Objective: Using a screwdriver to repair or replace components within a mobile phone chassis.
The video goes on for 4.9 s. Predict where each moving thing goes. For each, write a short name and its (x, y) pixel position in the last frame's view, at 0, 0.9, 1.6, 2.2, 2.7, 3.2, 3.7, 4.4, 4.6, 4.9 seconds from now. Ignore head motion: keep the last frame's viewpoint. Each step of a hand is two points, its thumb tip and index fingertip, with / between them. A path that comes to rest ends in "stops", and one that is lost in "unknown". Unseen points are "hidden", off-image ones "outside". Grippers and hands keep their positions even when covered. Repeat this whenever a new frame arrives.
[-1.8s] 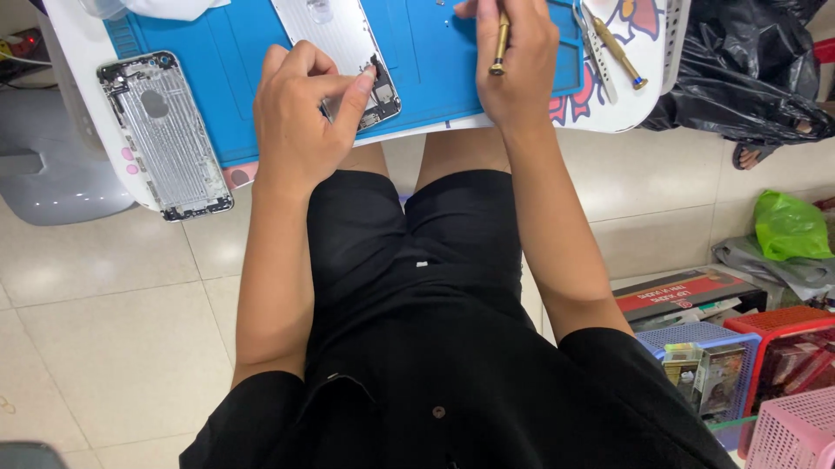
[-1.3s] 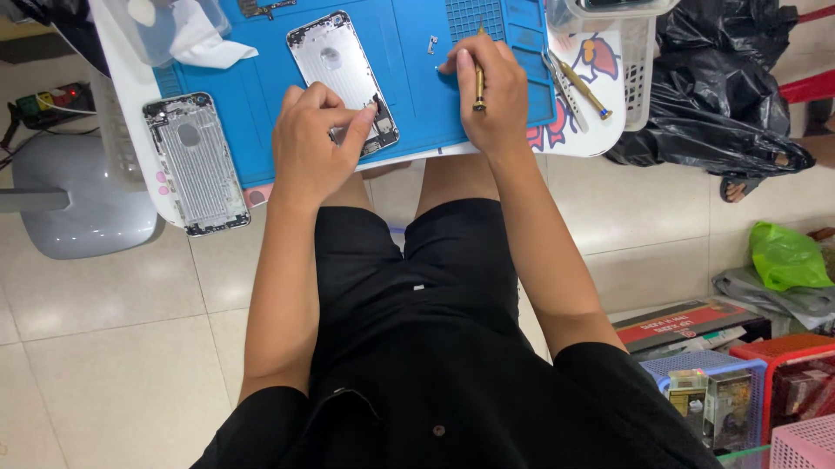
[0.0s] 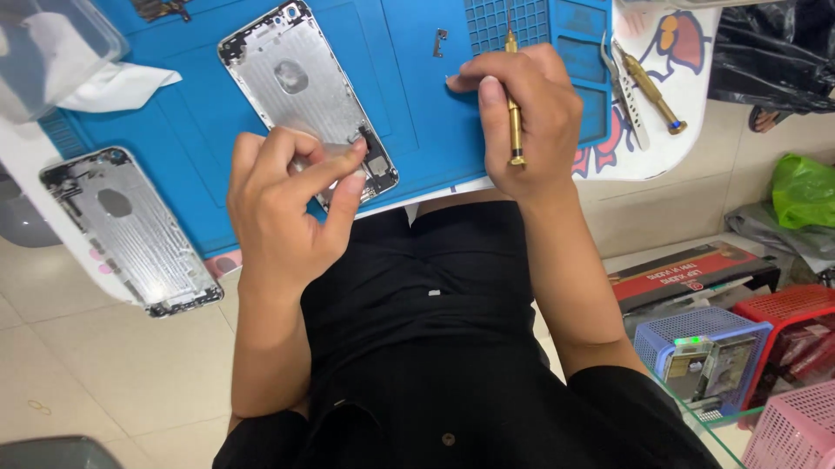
gold precision screwdriver with black collar: (514, 104) (529, 78) (536, 100) (531, 126) (535, 148) (473, 135) (457, 145) (629, 137) (637, 128) (640, 112)
left hand: (365, 177)/(363, 148) (361, 168)/(365, 138) (365, 160)/(370, 127) (363, 144)/(372, 125) (375, 155)/(378, 147) (374, 152)/(380, 139) (381, 155)/(378, 144) (372, 151)/(374, 134) (367, 150)/(372, 135) (358, 165)/(364, 139)
right hand: (490, 78)/(472, 73) (498, 75)/(498, 80) (507, 139)/(514, 121) (495, 161)/(508, 139) (464, 175)/(483, 180) (431, 137)/(446, 134) (434, 150)/(439, 141) (649, 165)/(594, 122) (681, 149)/(627, 120) (620, 101)/(626, 87)

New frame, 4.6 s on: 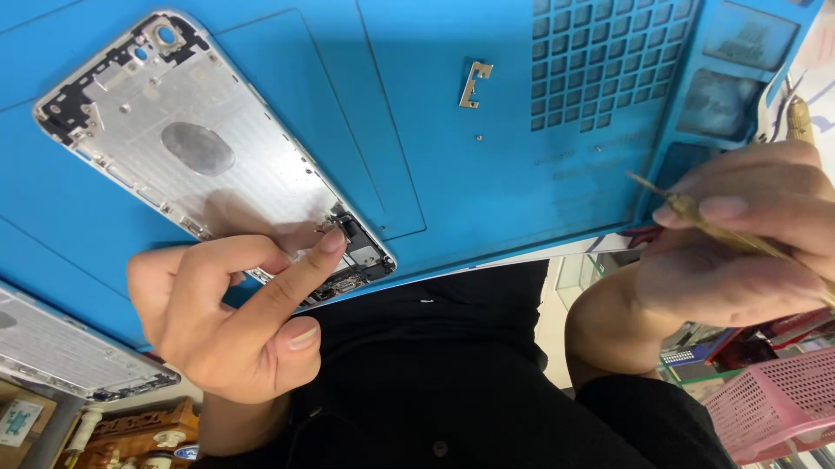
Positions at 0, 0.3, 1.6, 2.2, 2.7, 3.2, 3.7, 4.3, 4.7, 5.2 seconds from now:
gold precision screwdriver with black collar: (744, 242) (762, 235) (761, 226) (450, 278) (391, 262) (398, 243) (703, 204) (580, 200) (598, 197) (633, 244)
left hand: (306, 300)/(320, 227) (295, 321)/(306, 244) (293, 307)/(305, 236) (308, 318)/(316, 242) (310, 319)/(321, 239) (300, 306)/(315, 231) (299, 297)/(308, 221) (303, 274)/(312, 211) (308, 285)/(319, 213) (292, 325)/(313, 242)
right hand: (816, 321)/(727, 214) (733, 220)/(743, 168) (737, 200)/(707, 164) (391, 273)/(431, 290) (395, 282)/(375, 274) (405, 236)/(379, 243) (663, 238)/(658, 207) (526, 201)/(549, 222) (551, 239)/(552, 216) (598, 318)/(596, 218)

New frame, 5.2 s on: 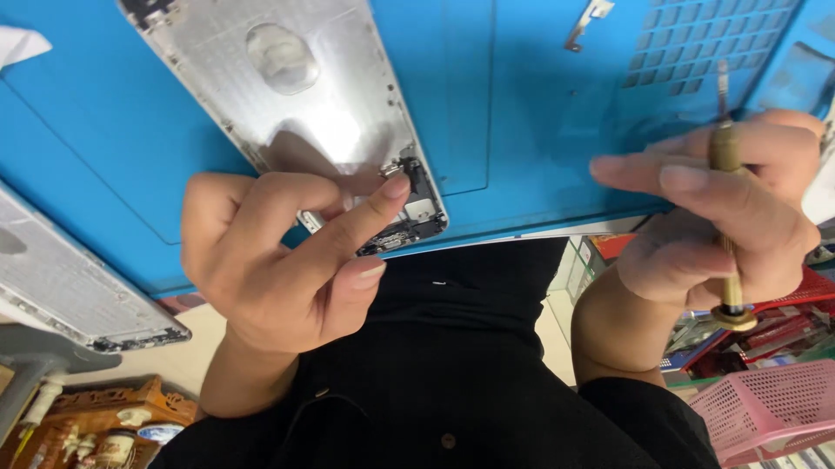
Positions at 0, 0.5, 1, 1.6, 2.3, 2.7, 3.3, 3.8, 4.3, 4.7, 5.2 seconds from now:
gold precision screwdriver with black collar: (727, 195) outside outside outside (717, 224) (703, 184) (681, 188) (683, 181) (687, 179) (700, 228) (623, 222)
tiny silver screw: (674, 116) (674, 116) (674, 116) (666, 155) (524, 189) (518, 161) (511, 145) (511, 141) (513, 140) (520, 177) (447, 173)
left hand: (381, 249)/(393, 177) (371, 233)/(389, 170) (357, 248)/(379, 189) (363, 258)/(383, 193) (392, 254)/(407, 193) (392, 253)/(405, 193) (394, 243)/(410, 187) (395, 243)/(408, 187) (393, 245)/(409, 189) (403, 249)/(411, 194) (404, 263)/(405, 204)
right hand: (692, 261)/(678, 177) outside outside/(832, 149) outside/(821, 152) (612, 209)/(632, 190) (607, 164)/(623, 154) (596, 166)/(612, 162) (595, 157)/(614, 156) (603, 154)/(620, 151) (600, 199)/(617, 189) (512, 191)/(531, 180)

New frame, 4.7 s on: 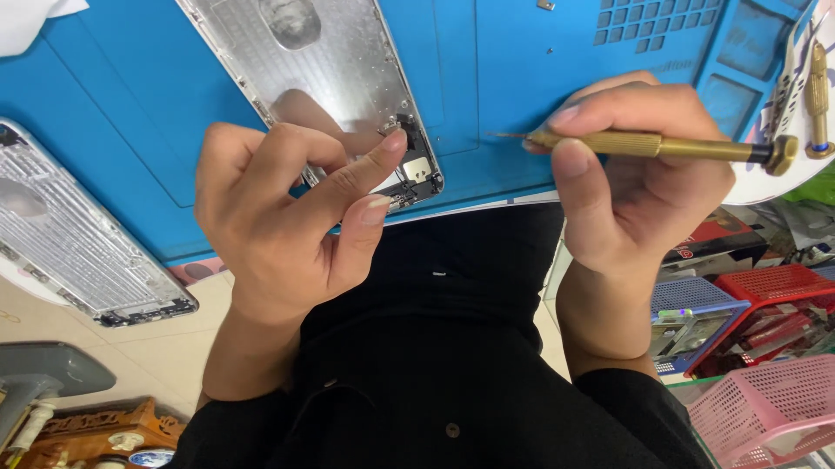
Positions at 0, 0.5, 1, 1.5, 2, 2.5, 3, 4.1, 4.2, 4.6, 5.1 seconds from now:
gold precision screwdriver with black collar: (650, 146) (581, 137) (542, 145) (537, 158) (523, 177) (564, 137) (521, 176) (538, 174) (551, 177) (512, 192) (516, 184)
tiny silver screw: (497, 134) (420, 131) (402, 123) (411, 125) (413, 126) (422, 133) (401, 178) (405, 178) (407, 190) (380, 213) (389, 212)
left hand: (391, 187)/(397, 137) (392, 200)/(392, 144) (391, 199)/(390, 138) (394, 204)/(390, 138) (394, 201)/(395, 137) (392, 200)/(399, 148) (376, 220)/(396, 167) (372, 219)/(388, 173) (384, 221)/(392, 179) (404, 219)/(393, 188) (408, 220)/(391, 188)
right hand: (563, 129)/(578, 123) (485, 117)/(503, 115) (448, 122)/(466, 110) (442, 128)/(466, 120) (425, 137)/(455, 125) (451, 128)/(478, 126) (444, 167)/(460, 164) (454, 169)/(471, 160) (460, 176)/(492, 157) (455, 201)/(479, 182) (454, 196)/(477, 179)

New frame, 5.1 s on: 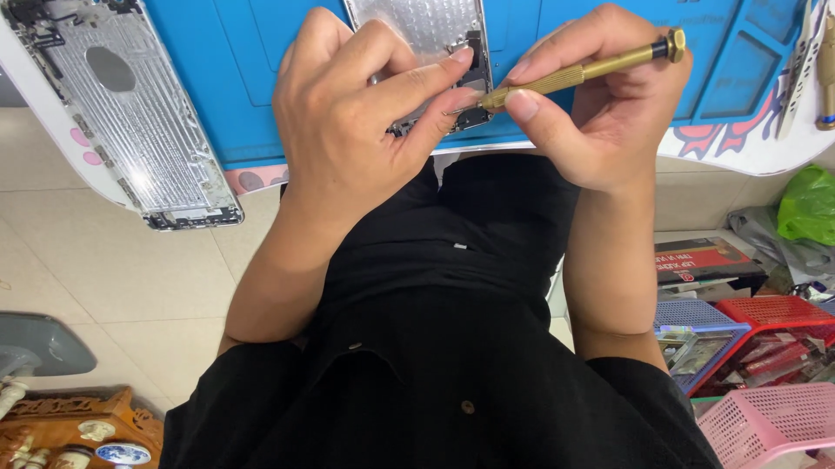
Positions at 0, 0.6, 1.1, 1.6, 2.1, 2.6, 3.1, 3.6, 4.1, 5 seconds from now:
gold precision screwdriver with black collar: (571, 76) (566, 82) (567, 79) (571, 76) (604, 69) (573, 79) (564, 88) (556, 85) (554, 84) (547, 99)
tiny silver screw: (445, 113) (453, 129) (455, 125) (457, 122) (476, 96) (460, 71) (459, 72) (458, 70) (459, 69) hidden
left hand: (472, 102)/(467, 58) (461, 88)/(467, 62) (467, 87)/(466, 60) (463, 91)/(467, 61) (433, 97)/(464, 56) (431, 107)/(447, 49) (427, 107)/(446, 44) (427, 108)/(446, 42) (428, 104)/(446, 44) (439, 109)/(452, 54)
right hand: (513, 89)/(535, 74) (508, 96)/(529, 87) (511, 90)/(530, 83) (514, 89)/(533, 87) (544, 67)/(557, 56) (524, 61)/(516, 57) (508, 71)/(511, 68) (500, 60)/(505, 60) (497, 60)/(506, 61) (488, 67)/(496, 67)

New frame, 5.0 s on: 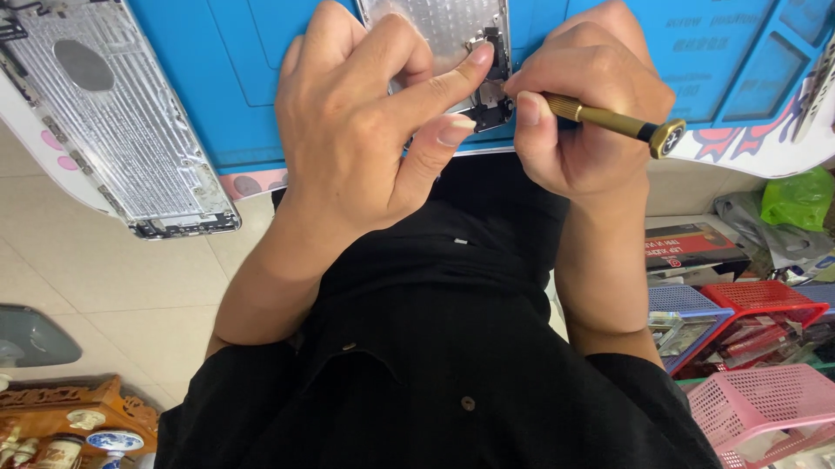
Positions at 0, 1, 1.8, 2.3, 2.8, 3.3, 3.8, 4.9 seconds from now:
gold precision screwdriver with black collar: (581, 113) (561, 80) (557, 97) (573, 98) (599, 59) (585, 70) (574, 85) (599, 102)
left hand: (468, 126)/(479, 62) (449, 133)/(464, 96) (424, 136)/(431, 110) (425, 135)/(435, 112) (429, 116)/(456, 101) (470, 135)/(469, 102) (467, 127)/(463, 123) (452, 123)/(443, 141)
right hand: (517, 76)/(526, 76) (515, 96)/(538, 96) (542, 113)/(565, 111) (573, 108)/(575, 99) (617, 33)/(614, 44) (623, 33)/(617, 50) (594, 48)/(600, 63) (615, 103)/(588, 82)

